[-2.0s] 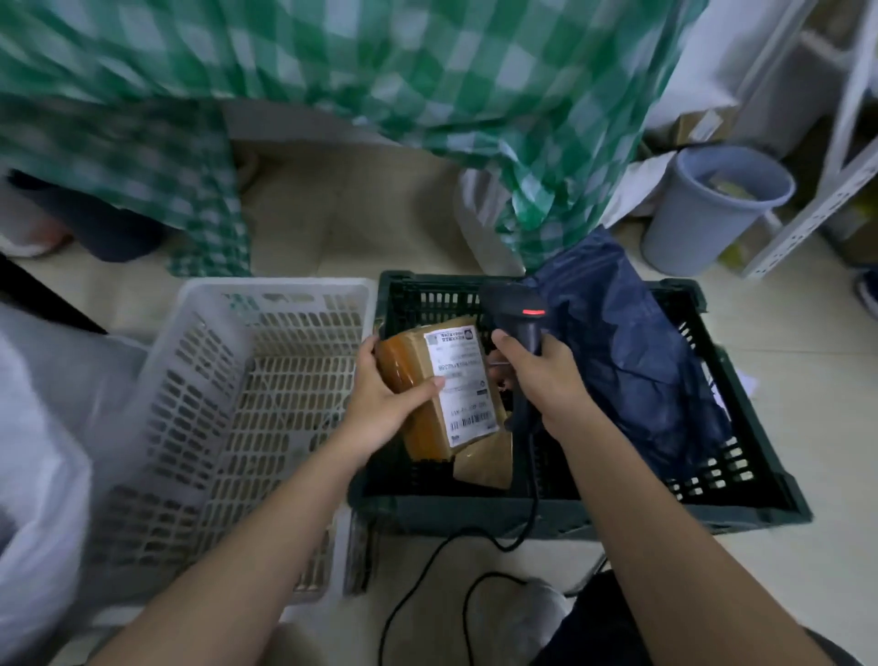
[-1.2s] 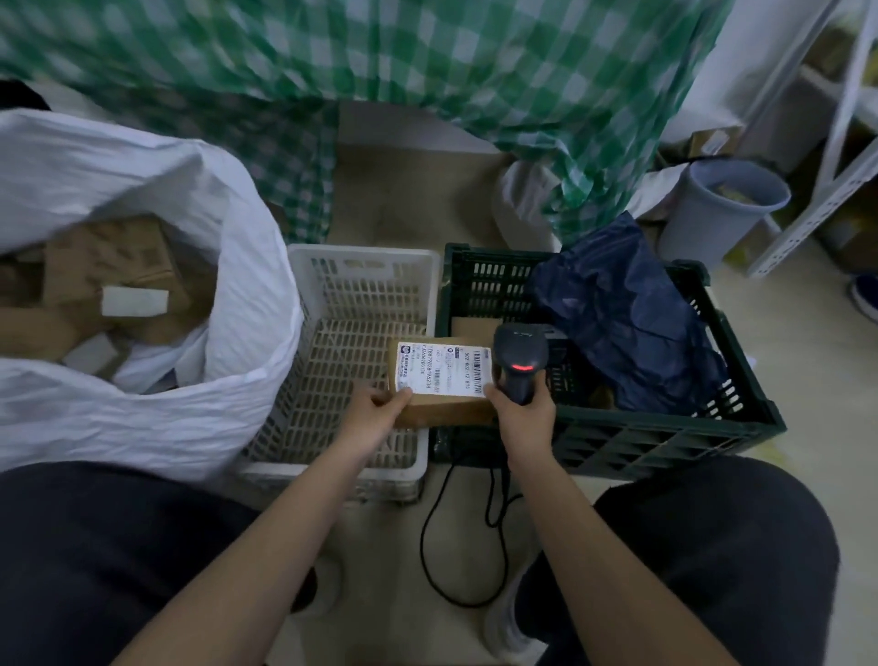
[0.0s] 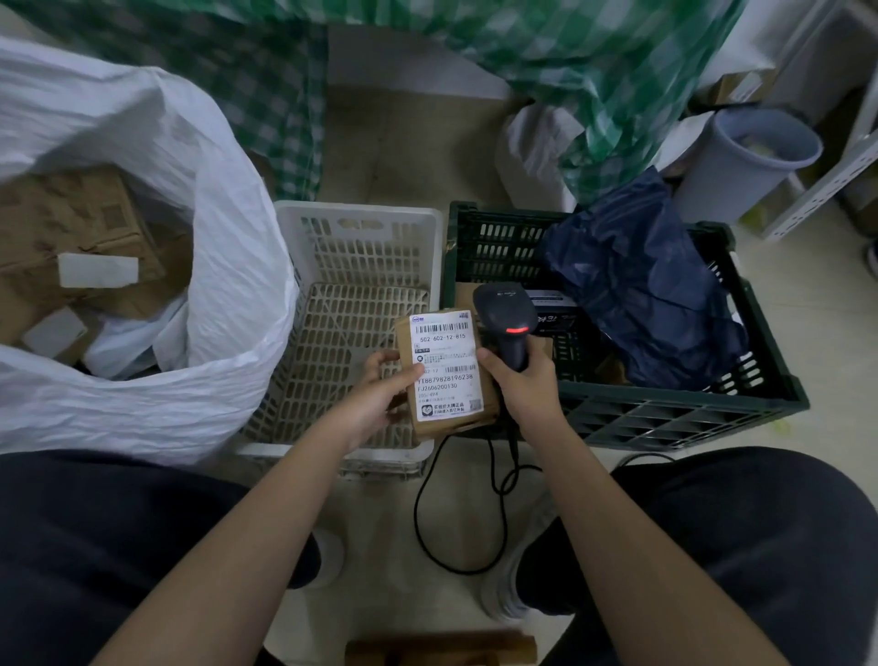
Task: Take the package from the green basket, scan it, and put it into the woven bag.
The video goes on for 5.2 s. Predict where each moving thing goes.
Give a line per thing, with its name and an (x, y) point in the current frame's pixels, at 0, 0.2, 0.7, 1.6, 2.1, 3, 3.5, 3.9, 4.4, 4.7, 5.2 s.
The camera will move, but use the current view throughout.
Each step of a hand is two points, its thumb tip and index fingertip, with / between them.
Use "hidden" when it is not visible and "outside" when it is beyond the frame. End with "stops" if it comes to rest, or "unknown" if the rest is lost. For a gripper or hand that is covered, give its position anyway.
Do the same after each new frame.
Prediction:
black barcode scanner: (506, 319) (509, 316) (505, 327) (525, 338) (509, 303) (200, 120) (249, 119) (523, 205) (611, 241) (565, 262) (534, 295)
flat cardboard box with orange tape and large label: (446, 371) (448, 370) (433, 322) (438, 307) (423, 253) outside outside stops
small cardboard box with red-printed tape: (466, 295) (466, 295) (466, 295) (466, 295) (466, 295) (466, 295) (466, 295) (466, 295) (466, 295) (466, 295) (485, 303)
left hand: (426, 369)/(406, 355) (427, 375)/(404, 353) (424, 338)/(378, 299) (439, 329)/(390, 284) (410, 292)/(355, 247) outside outside (364, 183)/(359, 151) (513, 294)/(494, 272) (511, 308)/(493, 281) (493, 323)/(487, 282)
right hand: (482, 351)/(497, 341) (483, 347)/(498, 338) (490, 345)/(497, 367) (567, 345)/(513, 395) (498, 333)/(501, 329) (176, 130)/(222, 159) (236, 126)/(269, 152) (524, 203)/(526, 222) (607, 238)/(599, 261) (557, 252)/(555, 274) (526, 286)/(528, 305)

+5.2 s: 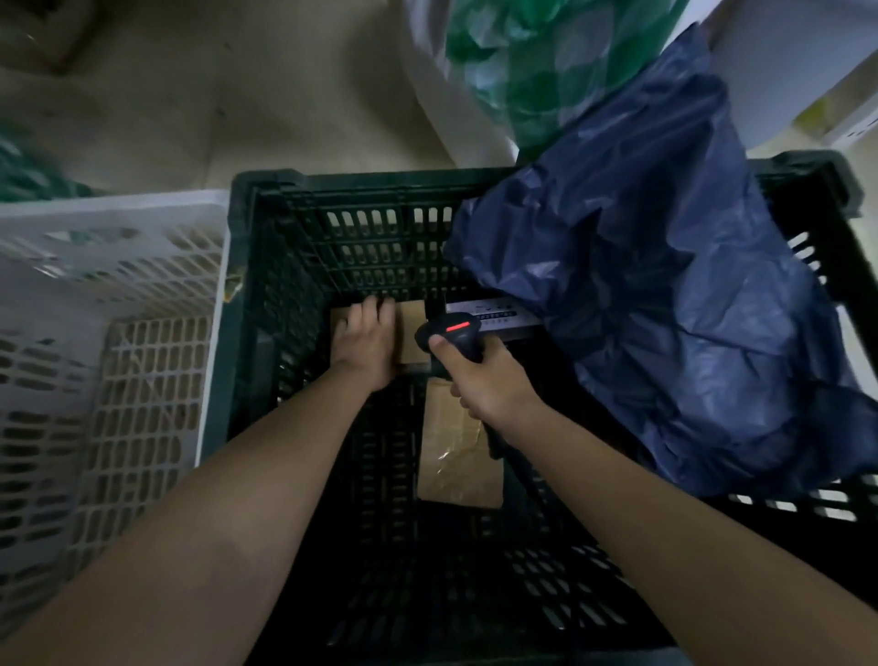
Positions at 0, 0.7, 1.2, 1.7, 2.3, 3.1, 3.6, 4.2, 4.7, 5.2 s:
black barcode scanner: (453, 336) (523, 310) outside outside outside hidden hidden hidden hidden hidden
small cardboard box with red-printed tape: (387, 334) (399, 375) outside outside (137, 651) outside outside hidden hidden hidden
left hand: (404, 367)/(387, 295) (411, 415)/(312, 305) outside outside outside outside unknown
right hand: (428, 336)/(450, 345) (546, 302)/(514, 335) outside outside outside/(335, 637) unknown

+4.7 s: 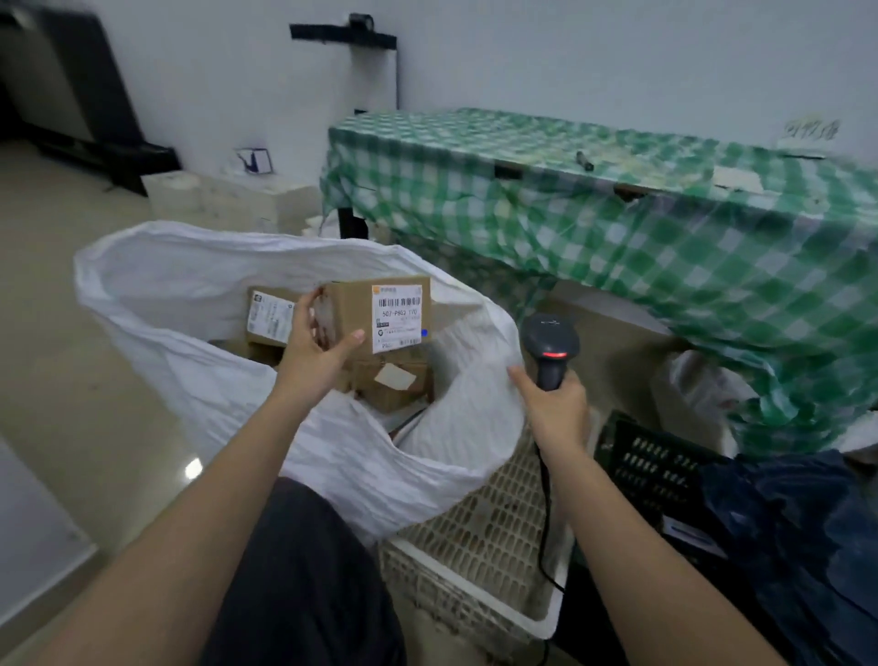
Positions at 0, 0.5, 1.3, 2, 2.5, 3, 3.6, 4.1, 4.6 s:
black barcode scanner: (550, 345) (526, 319) (520, 285) (683, 422) (805, 537) (819, 538) (865, 537) outside (711, 534)
small cardboard box with red-printed tape: (377, 317) (351, 322) (404, 327) (390, 326) stops
dark blue plastic mailer: (796, 542) (796, 542) (796, 542) (796, 542) (796, 542) (796, 542) (778, 548) (711, 443) (593, 518)
left hand: (360, 332)/(320, 287) (335, 326)/(326, 299) (386, 339)/(390, 310) (534, 360)/(544, 337) (684, 507)/(674, 484) (738, 508)/(721, 456) (709, 472)/(704, 472) (702, 357)/(706, 354) (537, 468)/(547, 465)
right hand: (513, 364)/(533, 378) (483, 348)/(512, 338) (492, 323)/(505, 307) (645, 449)/(659, 454) (769, 555)/(784, 562) (783, 548)/(796, 552) (816, 536)/(823, 545) (839, 475)/(846, 483) (673, 547)/(681, 552)

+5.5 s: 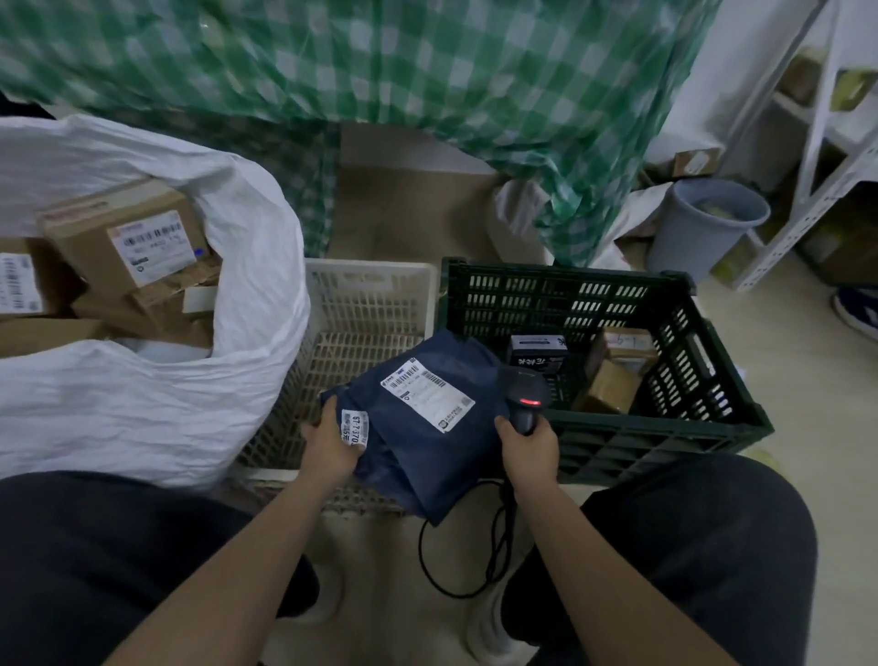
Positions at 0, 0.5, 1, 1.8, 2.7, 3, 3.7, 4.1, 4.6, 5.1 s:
black barcode scanner: (524, 394) (523, 405) (534, 371) (501, 339) (549, 288) (526, 315) (461, 363) (460, 363) (469, 358) (472, 358)
dark blue plastic mailer: (423, 423) (426, 424) (434, 431) (427, 382) (457, 311) (451, 344) (434, 371) stops
left hand: (368, 435)/(342, 397) (422, 359)/(413, 348) (417, 366)/(417, 373) (389, 392)/(391, 399) (432, 252)/(447, 236) (419, 288)/(436, 270) (400, 373)/(402, 320) (370, 382)/(382, 334) (367, 378)/(383, 335) (375, 366)/(384, 329)
right hand: (499, 418)/(508, 418) (497, 426)/(509, 429) (514, 402)/(521, 390) (488, 377)/(498, 372) (525, 310)/(532, 305) (505, 343)/(511, 342) (468, 390)/(485, 387) (472, 388)/(492, 385) (486, 382)/(506, 380) (489, 383)/(504, 382)

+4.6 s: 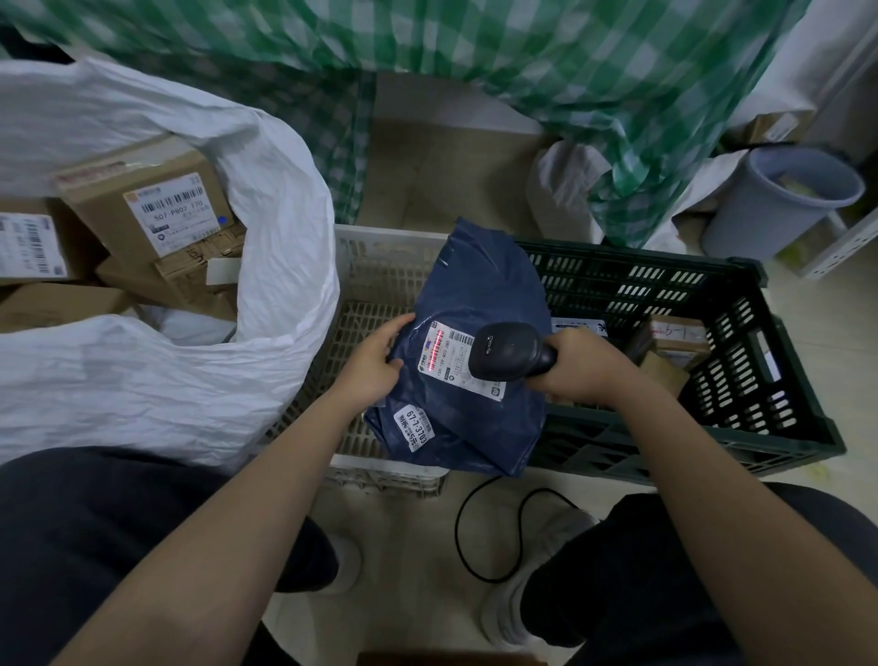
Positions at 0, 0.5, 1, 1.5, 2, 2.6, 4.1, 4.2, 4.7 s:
black barcode scanner: (509, 353) (512, 353) (552, 337) (560, 326) (627, 291) outside (317, 71) (451, 101) (609, 255)
dark blue plastic mailer: (464, 354) (465, 355) (467, 353) (472, 354) (487, 338) (392, 171) outside (72, 179) (413, 273)
left hand: (395, 363)/(414, 317) (404, 352)/(415, 311) (427, 327)/(421, 294) (450, 298)/(443, 267) (440, 285)/(429, 255) (325, 129)/(301, 112) outside (65, 27)/(95, 22) (433, 202)/(448, 199)
right hand: (526, 380)/(549, 381) (530, 382)/(547, 382) (544, 369)/(557, 368) (541, 330)/(547, 339) (573, 322)/(597, 307) (564, 94)/(619, 67) (296, 139)/(332, 129) (410, 154)/(441, 143) (579, 273)/(596, 275)

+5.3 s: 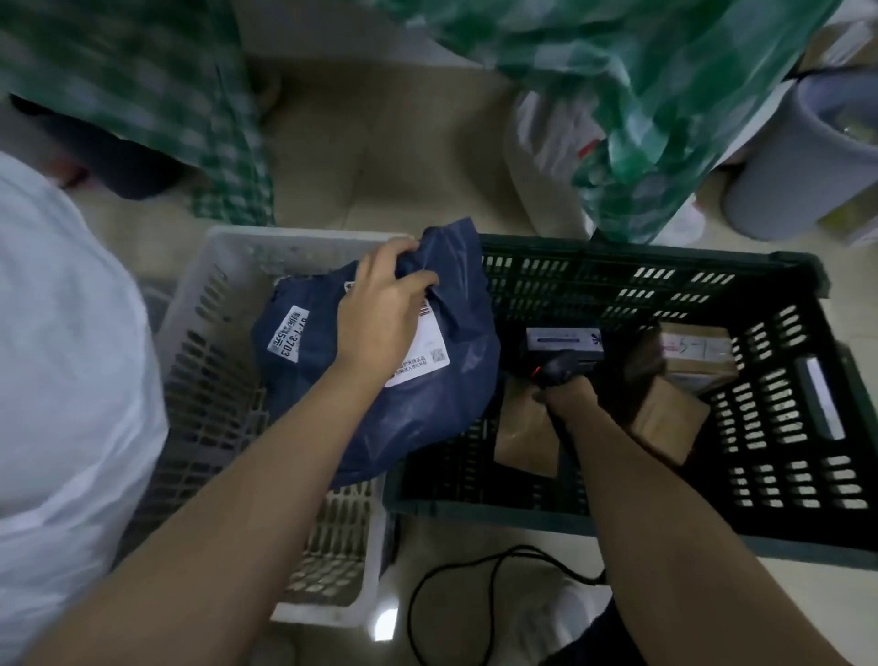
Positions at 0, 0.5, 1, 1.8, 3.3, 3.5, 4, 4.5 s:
black barcode scanner: (553, 369) (539, 440) outside hidden hidden hidden hidden hidden
dark blue plastic mailer: (384, 350) (382, 367) (228, 408) outside outside stops
large white woven bag: (69, 398) (69, 398) (69, 398) (69, 398) outside outside outside outside
left hand: (421, 288)/(430, 285) (402, 289)/(418, 280) outside unknown
right hand: (537, 389)/(551, 387) (396, 371)/(481, 282) (188, 372)/(232, 337) outside outside outside outside outside

